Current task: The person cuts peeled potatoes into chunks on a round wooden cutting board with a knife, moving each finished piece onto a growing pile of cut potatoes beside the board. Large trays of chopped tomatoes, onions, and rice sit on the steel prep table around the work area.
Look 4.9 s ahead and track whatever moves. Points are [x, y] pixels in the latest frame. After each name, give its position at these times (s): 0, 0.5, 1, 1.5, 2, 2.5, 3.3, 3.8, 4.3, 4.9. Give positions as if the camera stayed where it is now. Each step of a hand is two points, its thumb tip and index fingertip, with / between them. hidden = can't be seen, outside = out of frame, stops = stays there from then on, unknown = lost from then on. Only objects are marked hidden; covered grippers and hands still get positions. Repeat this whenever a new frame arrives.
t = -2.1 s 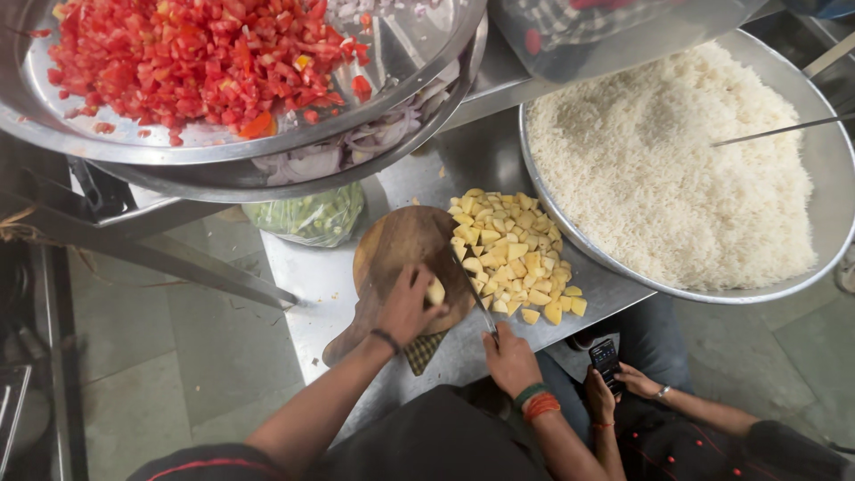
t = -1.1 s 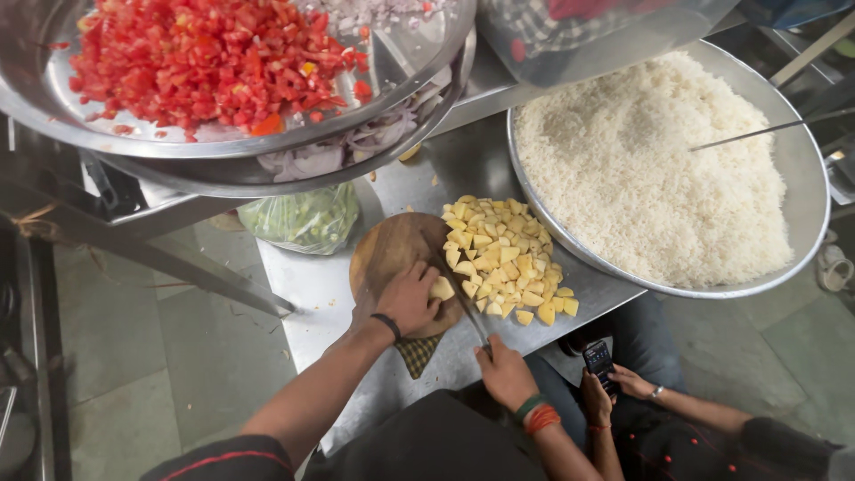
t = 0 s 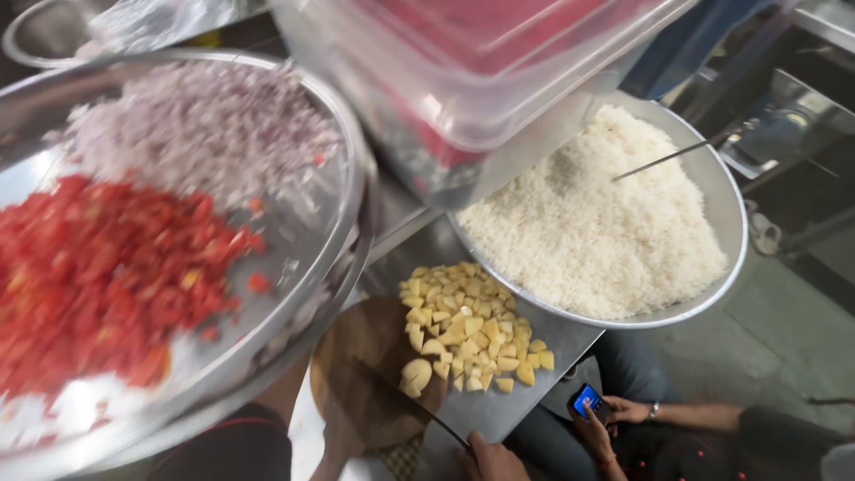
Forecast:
kitchen knife: [425, 412] [448, 349] [399, 374] [428, 367] [419, 377] [429, 378] [430, 372] [420, 378] [409, 422] [417, 364]
peeled potato: hidden [361, 310] [392, 395] [395, 391] [399, 390] [402, 391] [401, 394] [400, 390] [415, 371] [415, 371]
peeled potato half: hidden hidden hidden [413, 342] [413, 342] [413, 342] [413, 342] [413, 342] [413, 336] [389, 382]
left hand: [350, 251]/[347, 244] [373, 323]/[361, 298] [392, 388]/[387, 374] [392, 396]/[394, 374] [389, 395]/[399, 374] [410, 394]/[398, 362] [403, 396]/[394, 378] [401, 394]/[395, 379] [413, 344]/[400, 322] [400, 405]/[380, 385]
right hand: [459, 456]/[469, 446] [472, 398]/[483, 396] [436, 430]/[447, 423] [456, 422]/[464, 428] [451, 434]/[462, 437] [460, 433]/[473, 431] [457, 433]/[469, 428] [459, 440]/[472, 433] [438, 456]/[449, 449] [449, 416]/[462, 412]

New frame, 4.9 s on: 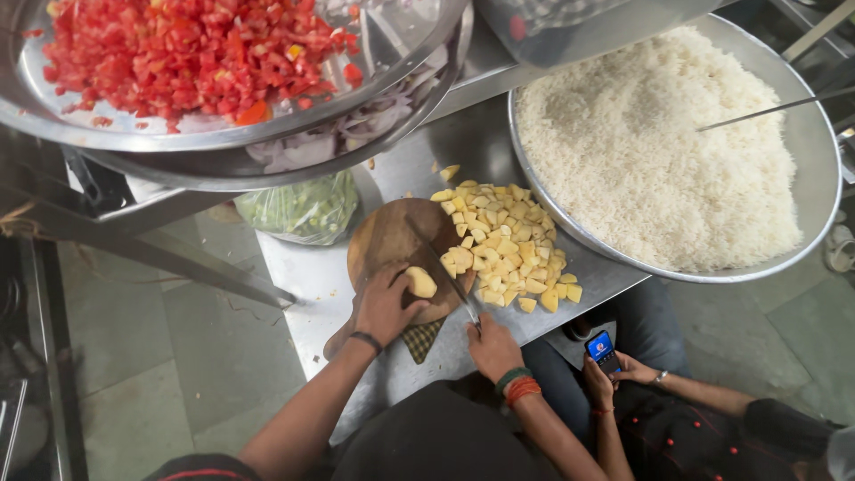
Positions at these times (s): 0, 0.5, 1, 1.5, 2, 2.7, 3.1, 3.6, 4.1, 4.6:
kitchen knife: [448, 274] [436, 284] [460, 277] [453, 282] [437, 293] [434, 321] [451, 301] [473, 273] [432, 288] [440, 294]
peeled potato: hidden hidden hidden hidden hidden hidden hidden [416, 265] [423, 280] [434, 287]
left hand: [426, 302]/[411, 279] [410, 288]/[419, 276] [428, 293]/[425, 277] [419, 296]/[425, 278] [421, 297]/[421, 283] [400, 155]/[396, 152] [431, 176]/[423, 172] [425, 262]/[416, 244] [415, 285]/[416, 271] [429, 293]/[426, 282]
right hand: [468, 326]/[480, 327] [462, 336]/[471, 341] [478, 335]/[489, 342] [472, 338]/[483, 338] [464, 348]/[475, 343] [455, 361]/[467, 352] [465, 349]/[475, 339] [483, 312]/[491, 312] [458, 350]/[469, 346] [469, 344]/[480, 341]

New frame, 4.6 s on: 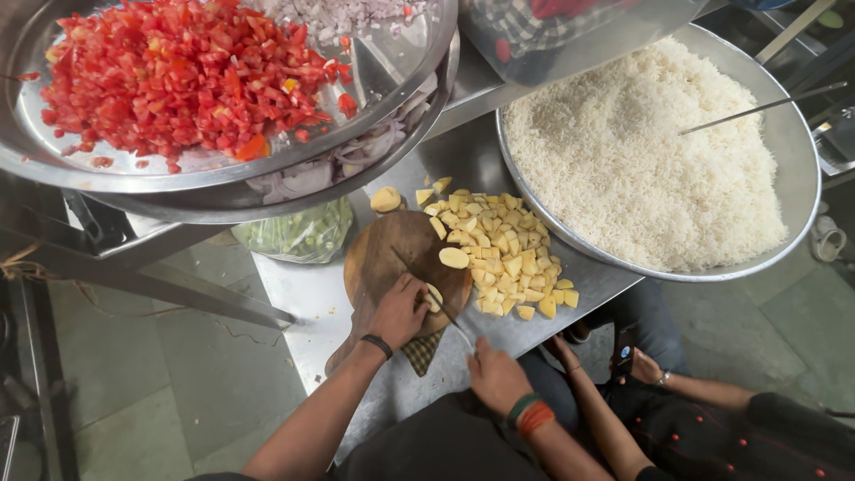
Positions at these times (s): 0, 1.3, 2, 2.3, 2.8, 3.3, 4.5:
kitchen knife: [438, 305] [419, 325] [432, 311] [459, 297] [435, 307] [459, 282] [471, 297]
peeled potato: [432, 298] [463, 262] hidden hidden hidden hidden hidden
peeled potato half: [454, 258] hidden [451, 251] [418, 277] [427, 300] [431, 297] hidden
left hand: [427, 305]/[424, 294] [463, 274]/[467, 249] [445, 258]/[452, 235] [429, 286]/[416, 269] [426, 315]/[426, 303] [427, 309]/[432, 286] [399, 210]/[387, 190]
right hand: [470, 353]/[480, 350] [453, 369]/[464, 365] [466, 359]/[477, 356] [484, 342]/[494, 342] [457, 356]/[468, 352] [470, 342]/[485, 346] [489, 341]/[500, 339]

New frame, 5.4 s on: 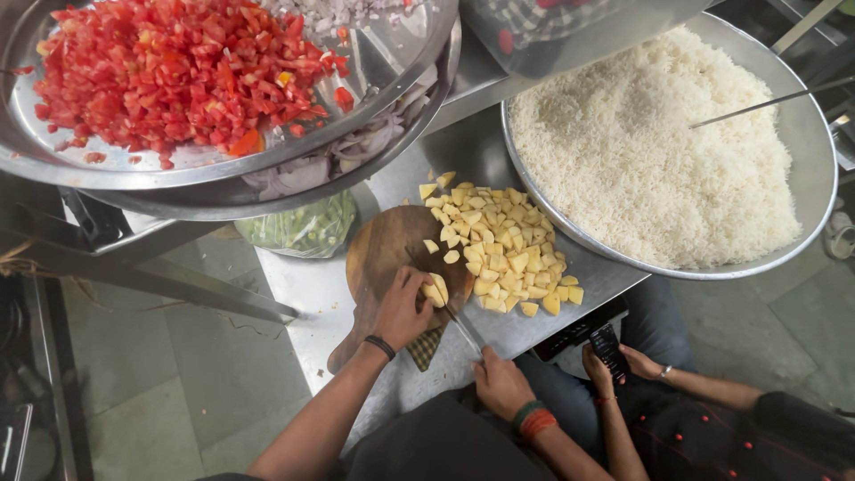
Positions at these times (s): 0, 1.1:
kitchen knife: [450, 309] [458, 286]
right hand: [473, 359]/[481, 355] [474, 338]/[487, 339]

